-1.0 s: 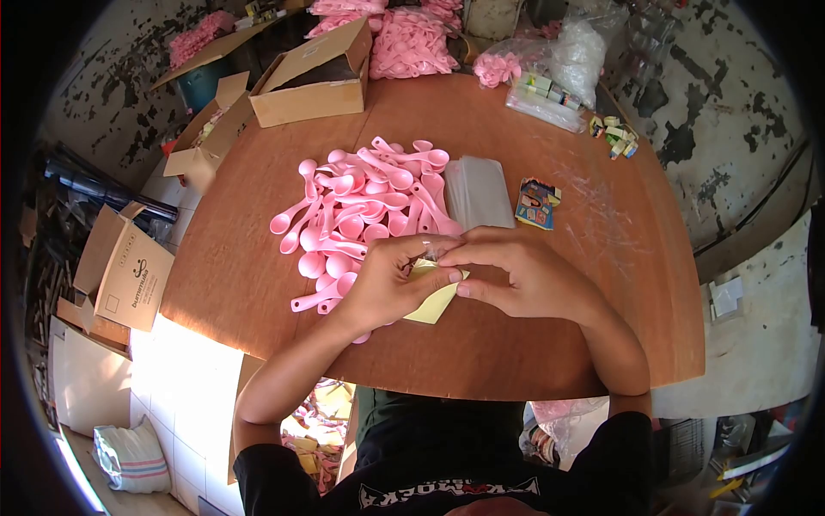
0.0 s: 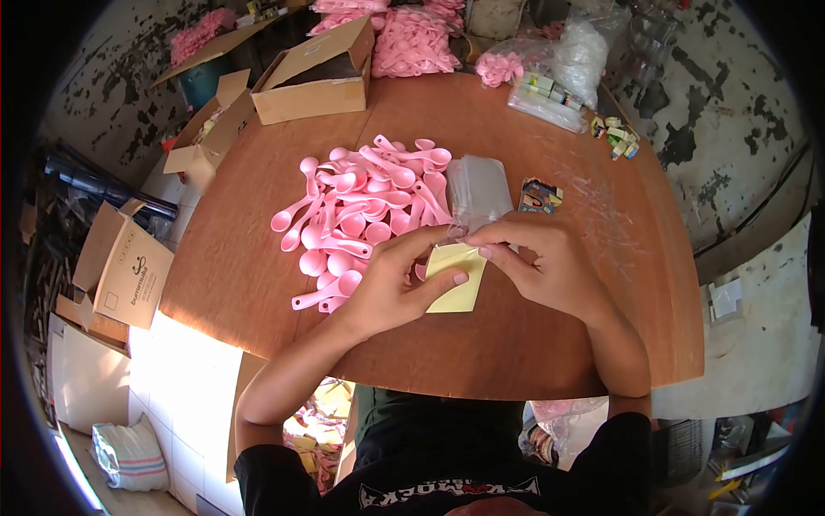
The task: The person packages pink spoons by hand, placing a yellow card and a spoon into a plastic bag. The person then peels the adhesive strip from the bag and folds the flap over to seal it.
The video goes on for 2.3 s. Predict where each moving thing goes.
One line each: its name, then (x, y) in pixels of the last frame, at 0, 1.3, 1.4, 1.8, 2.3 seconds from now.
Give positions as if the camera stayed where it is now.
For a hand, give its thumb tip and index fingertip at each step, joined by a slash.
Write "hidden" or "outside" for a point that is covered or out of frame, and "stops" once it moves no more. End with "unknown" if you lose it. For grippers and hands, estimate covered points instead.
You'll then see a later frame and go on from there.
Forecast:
yellow card: (455, 277) (442, 302) (441, 304) (443, 290) (445, 293)
small clear plastic bag: (458, 235) (467, 255) (466, 255) (479, 235) (478, 239)
right hand: (485, 248)/(474, 238) (477, 287)/(472, 274) (477, 288)/(470, 273) (507, 244)/(498, 212) (504, 247)/(493, 220)

